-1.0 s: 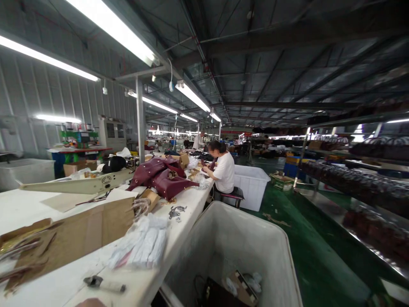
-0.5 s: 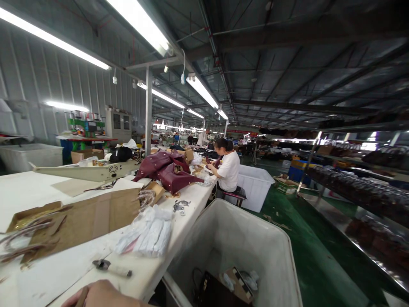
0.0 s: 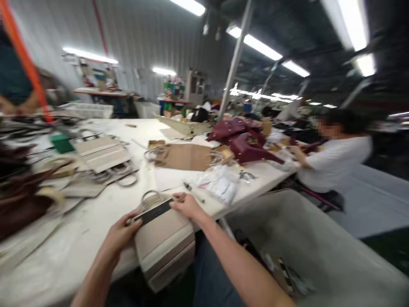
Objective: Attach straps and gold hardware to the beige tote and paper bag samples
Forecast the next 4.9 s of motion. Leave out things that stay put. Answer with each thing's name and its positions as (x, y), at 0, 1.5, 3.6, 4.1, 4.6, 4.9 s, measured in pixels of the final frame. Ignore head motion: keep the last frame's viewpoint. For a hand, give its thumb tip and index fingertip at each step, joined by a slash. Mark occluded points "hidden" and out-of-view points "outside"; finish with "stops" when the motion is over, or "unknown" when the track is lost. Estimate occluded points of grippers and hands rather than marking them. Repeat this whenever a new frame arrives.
large metal clasp plate: hidden hidden hidden (251, 174) (158, 230) (159, 225)
left hand: (150, 212)/(143, 213) (138, 229)/(140, 221) unknown
right hand: (170, 207)/(171, 197) (169, 207)/(171, 200) (246, 183)/(248, 182) (248, 168)/(250, 170) (160, 230)/(159, 229) (160, 225)/(157, 224)

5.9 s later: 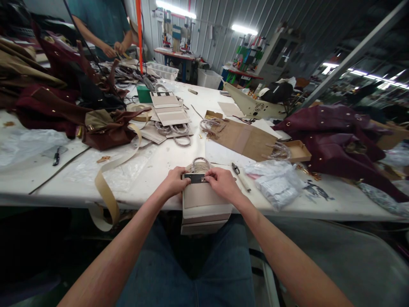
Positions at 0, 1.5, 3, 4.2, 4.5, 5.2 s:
small metal plate: hidden hidden hidden (323, 194) (294, 181) hidden
left hand: (188, 181)/(190, 180) (189, 175)/(183, 171) (195, 177)/(186, 171) (196, 179)/(190, 173) stops
right hand: (208, 177)/(205, 179) (319, 196)/(317, 196) (319, 194)/(314, 195) (321, 188)/(326, 203) (297, 181)/(288, 185) (189, 183)/(188, 182)

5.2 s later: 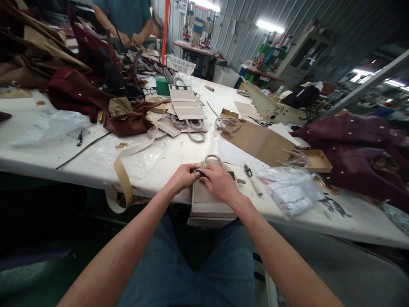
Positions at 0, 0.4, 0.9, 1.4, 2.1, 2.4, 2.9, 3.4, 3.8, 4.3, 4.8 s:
beige tote bag with black strip: (212, 198) (210, 200) (209, 200) (210, 197) (208, 199) (206, 201) (218, 194) (220, 193) (215, 195) stops
small metal plate: hidden hidden hidden hidden hidden hidden hidden hidden (243, 173) (242, 173) (232, 178)

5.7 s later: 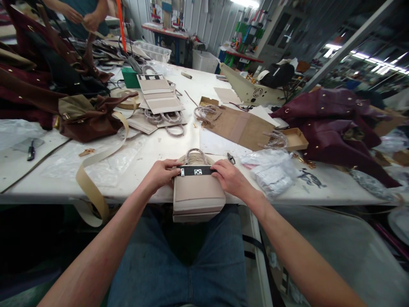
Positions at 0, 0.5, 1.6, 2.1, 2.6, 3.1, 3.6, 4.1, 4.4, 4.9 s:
beige tote bag with black strip: (198, 191) (198, 191) (198, 192) (199, 190) (199, 189) (197, 191) (192, 192) (189, 192) stops
small white-handled hammer: (233, 160) (233, 160) (233, 160) (236, 163) (247, 159) (220, 168) (183, 161) (174, 159) (176, 163) (175, 163)
right hand: (214, 173)/(208, 172) (214, 174)/(208, 174) (214, 168)/(211, 168) (232, 160)/(231, 157) (241, 151)/(249, 145) (229, 140)/(224, 154) (185, 135)/(189, 159) (179, 138)/(185, 161) (182, 139)/(184, 162) (179, 140)/(184, 162)

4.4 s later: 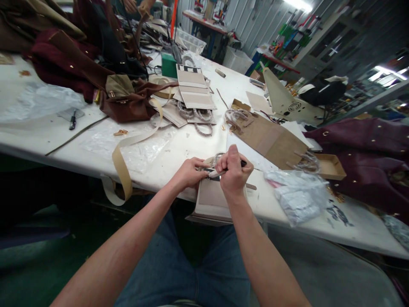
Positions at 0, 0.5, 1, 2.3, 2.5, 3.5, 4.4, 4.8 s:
small white-handled hammer: (226, 169) (223, 169) (224, 169) (226, 172) (223, 170) (219, 158) (267, 168) (270, 178)
right hand: (235, 145)/(225, 168) (229, 144)/(224, 167) (236, 139)/(232, 164) (238, 146)/(229, 169) (228, 144)/(223, 166) (221, 130)/(222, 150) (279, 139)/(263, 166) (279, 154)/(267, 176)

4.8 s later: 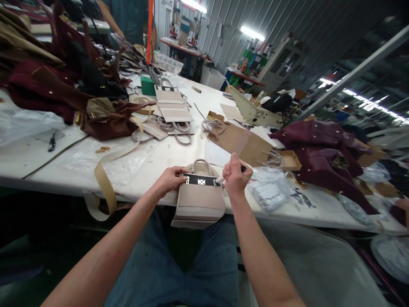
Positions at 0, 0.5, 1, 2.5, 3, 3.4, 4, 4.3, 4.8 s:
small white-handled hammer: (231, 174) (229, 176) (228, 176) (229, 175) (228, 176) (220, 173) (223, 174) (223, 168) (223, 178)
left hand: (187, 179)/(189, 174) (188, 179)/(191, 175) (199, 172)/(204, 167) (213, 182)/(211, 178) (212, 182)/(210, 178) stops
right hand: (233, 154)/(230, 173) (232, 158)/(228, 176) (228, 158)/(228, 175) (230, 160)/(227, 177) (232, 153)/(234, 173) (220, 147)/(228, 161) (225, 153)/(227, 172) (226, 142)/(229, 160) (223, 158)/(224, 175)

